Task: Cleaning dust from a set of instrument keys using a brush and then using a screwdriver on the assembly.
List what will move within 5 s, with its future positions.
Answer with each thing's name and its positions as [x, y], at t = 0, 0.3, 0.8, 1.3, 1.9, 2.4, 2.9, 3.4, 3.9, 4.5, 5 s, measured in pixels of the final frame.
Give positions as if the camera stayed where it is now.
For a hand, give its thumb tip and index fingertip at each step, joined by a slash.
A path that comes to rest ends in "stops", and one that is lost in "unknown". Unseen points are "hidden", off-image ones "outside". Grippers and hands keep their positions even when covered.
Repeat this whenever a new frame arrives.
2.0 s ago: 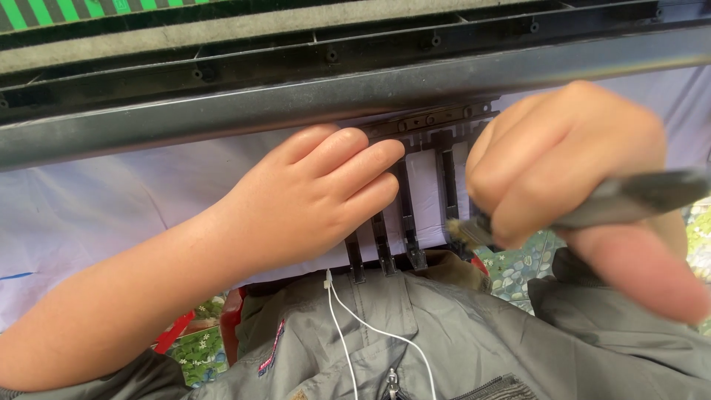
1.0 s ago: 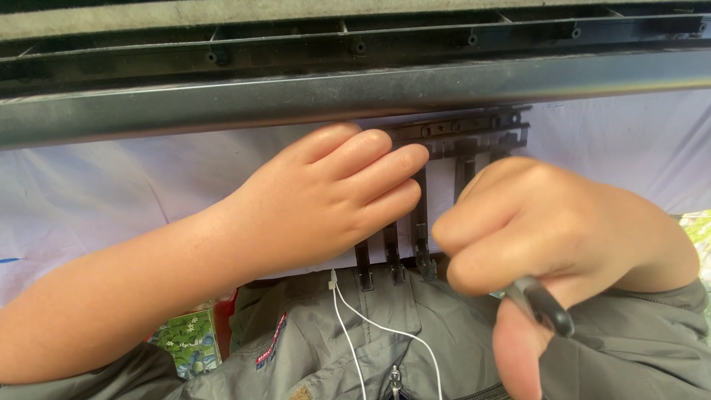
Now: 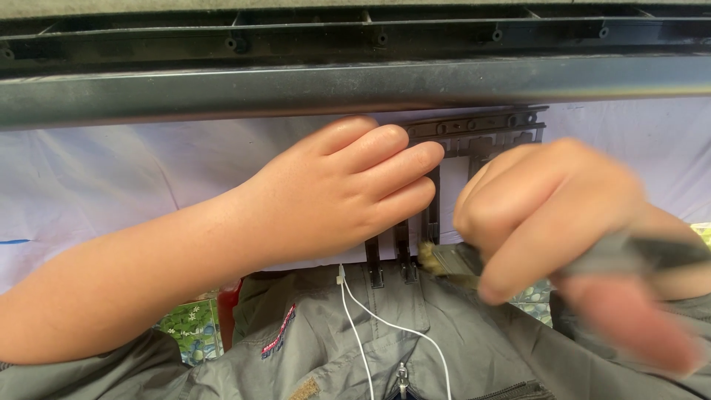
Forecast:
black plastic five-key assembly: [435, 187] [434, 185] [435, 185] [438, 195] [435, 196] [436, 191] [438, 193] [440, 187] [440, 178] [400, 171] [427, 183]
paintbrush with grey and black handle: [578, 258] [574, 261] [566, 269] [582, 228] [583, 238] [607, 220] [585, 186] [680, 211] [632, 199] [478, 212] [531, 146]
left hand: [401, 174]/[401, 190] [399, 174]/[399, 189] [399, 175]/[401, 193] [399, 176]/[403, 192] [397, 174]/[407, 185] [393, 173]/[399, 192] [387, 172]/[395, 193] [414, 176]/[410, 192] [418, 268]/[459, 252] [434, 284]/[470, 242] [428, 252]/[444, 242]
right hand: [635, 320]/[495, 300] [619, 336]/[499, 292] [574, 338]/[488, 294] [636, 240]/[512, 248] [566, 332]/[493, 242] [545, 226]/[523, 215] [526, 236]/[532, 190] [707, 306]/[589, 210] [633, 272]/[556, 190] [425, 314]/[414, 207] [553, 262]/[447, 188]

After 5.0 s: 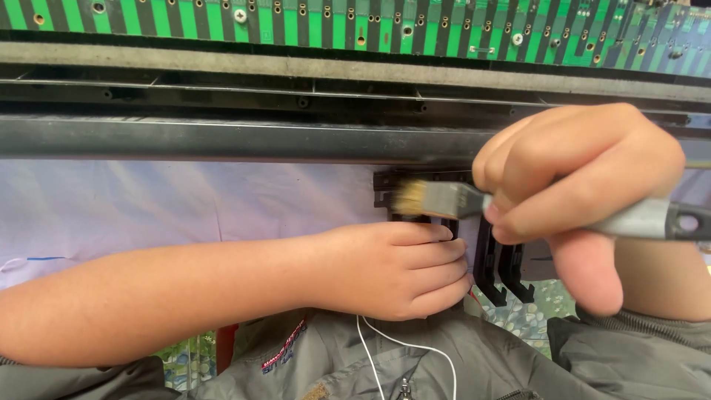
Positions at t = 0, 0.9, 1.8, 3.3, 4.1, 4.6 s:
paintbrush with grey and black handle: [561, 213] [642, 217] [658, 182] [661, 235] [657, 230] [631, 210]
right hand: [585, 300]/[487, 236] [607, 256]/[561, 233] [704, 230]/[587, 207] [654, 265]/[614, 244] [707, 270]/[583, 239] [646, 248]/[556, 212]

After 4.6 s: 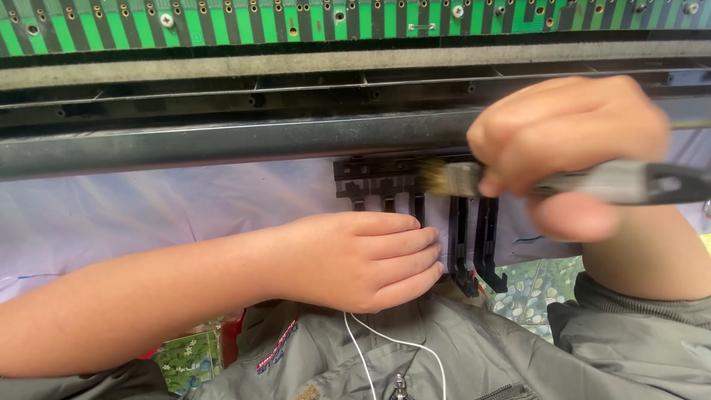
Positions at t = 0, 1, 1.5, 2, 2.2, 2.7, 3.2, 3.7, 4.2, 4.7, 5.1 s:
black plastic five-key assembly: [419, 207] [416, 210] [418, 207] [402, 212] [405, 224] [363, 322] [440, 277] [513, 238] [464, 271] [448, 179] [469, 224]
paintbrush with grey and black handle: [567, 182] [483, 201] [564, 213] [594, 181] [656, 150] [501, 212] hidden hidden hidden [465, 203] outside
left hand: [416, 277]/[433, 267] [420, 277]/[428, 265] [419, 279]/[429, 266] [410, 294]/[410, 274] [377, 356]/[413, 311] unknown
right hand: [567, 220]/[506, 192] [502, 276]/[443, 209] [548, 263]/[492, 203] [526, 195]/[548, 190] [590, 168]/[570, 145] [493, 201]/[505, 164] [576, 295]/[545, 221] outside/[650, 188] [493, 221]/[515, 221] [454, 212]/[463, 188] outside

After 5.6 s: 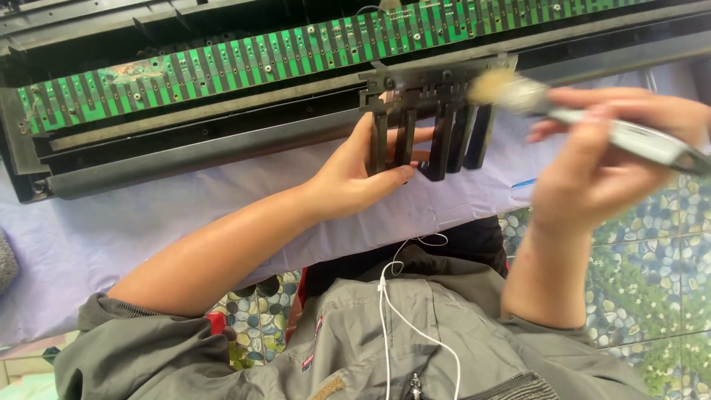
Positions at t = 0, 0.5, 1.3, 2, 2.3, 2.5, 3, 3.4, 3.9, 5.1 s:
black plastic five-key assembly: [440, 117] [438, 114] [443, 115] [441, 115] [441, 113] [444, 112] [442, 115] [455, 152] [437, 144] [424, 149]
paintbrush with grey and black handle: [589, 120] [504, 137] [469, 208] [481, 211] [618, 150] [615, 144] [540, 134] stops
left hand: [409, 170]/[412, 127] [408, 169]/[405, 128] [411, 179]/[410, 135] [412, 176]/[414, 129] [410, 172]/[404, 136] [410, 174]/[410, 125] [401, 174]/[403, 105] [405, 167]/[402, 94] [413, 235]/[427, 165] [409, 144]/[418, 109]
right hand: [594, 106]/[603, 108] [508, 161]/[501, 157] [477, 243]/[447, 226] [500, 228]/[475, 223] [675, 175]/[649, 151] [609, 134]/[596, 128] [571, 143]/[553, 129] [497, 193]/[493, 183] [419, 214]/[427, 200] unknown

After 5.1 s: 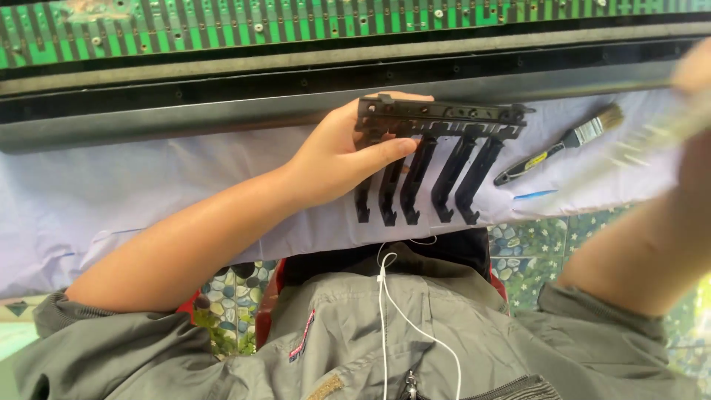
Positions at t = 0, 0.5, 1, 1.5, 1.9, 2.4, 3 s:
clear-handled screwdriver: hidden [481, 34] [459, 54] [474, 49] [482, 57] [491, 42] [465, 61]
left hand: [412, 146]/[428, 106] [409, 144]/[425, 94] [406, 143]/[417, 130] [406, 143]/[421, 133] [405, 144]/[417, 138] [403, 144]/[408, 140] [406, 148]/[409, 142]

